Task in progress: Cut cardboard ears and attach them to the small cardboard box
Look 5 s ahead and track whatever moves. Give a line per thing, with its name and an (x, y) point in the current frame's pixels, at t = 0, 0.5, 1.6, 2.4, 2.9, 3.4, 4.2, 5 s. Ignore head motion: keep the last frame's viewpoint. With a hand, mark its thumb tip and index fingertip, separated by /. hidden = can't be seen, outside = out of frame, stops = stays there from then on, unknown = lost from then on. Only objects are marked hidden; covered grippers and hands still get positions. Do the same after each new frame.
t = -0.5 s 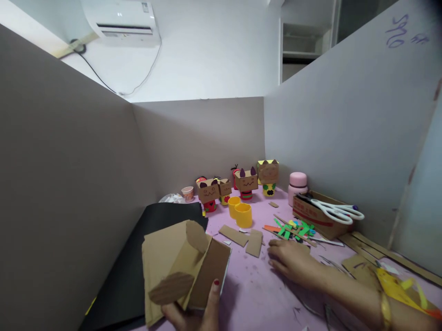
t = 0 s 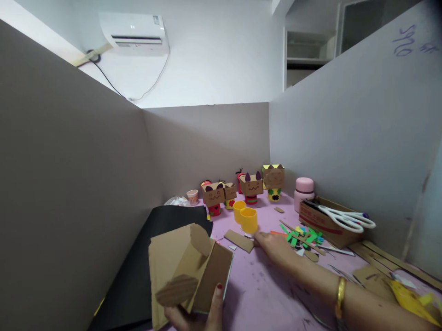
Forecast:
small cardboard box with ears: (202, 274) (190, 273) (183, 276) (186, 273) (188, 274) (186, 274) hidden (194, 268)
long cardboard strip: (239, 241) (236, 237) (200, 215) (201, 227) stops
cardboard and paper scraps: (307, 254) (307, 254) (307, 254) (307, 254) (307, 254) (302, 261) (298, 256) (309, 246)
left hand: (214, 281)/(172, 282) (201, 275)/(157, 289) (194, 278)/(152, 293) (197, 280)/(151, 295) (201, 280)/(156, 289) (199, 282)/(156, 292) unknown
right hand: (254, 245)/(252, 241) (237, 252)/(237, 245) (209, 225)/(208, 215) unknown

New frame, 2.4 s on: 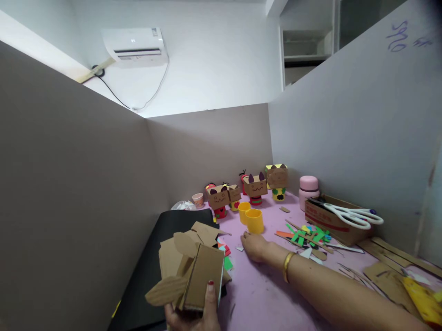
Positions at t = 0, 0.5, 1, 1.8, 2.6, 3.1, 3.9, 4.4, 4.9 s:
small cardboard box with ears: (195, 275) (198, 275) (196, 276) hidden (203, 270) (204, 269) (207, 269) (208, 268) (258, 271)
cardboard and paper scraps: (312, 255) (312, 255) (310, 261) (306, 255) (316, 246) (314, 245) (345, 304) (353, 287) (334, 272)

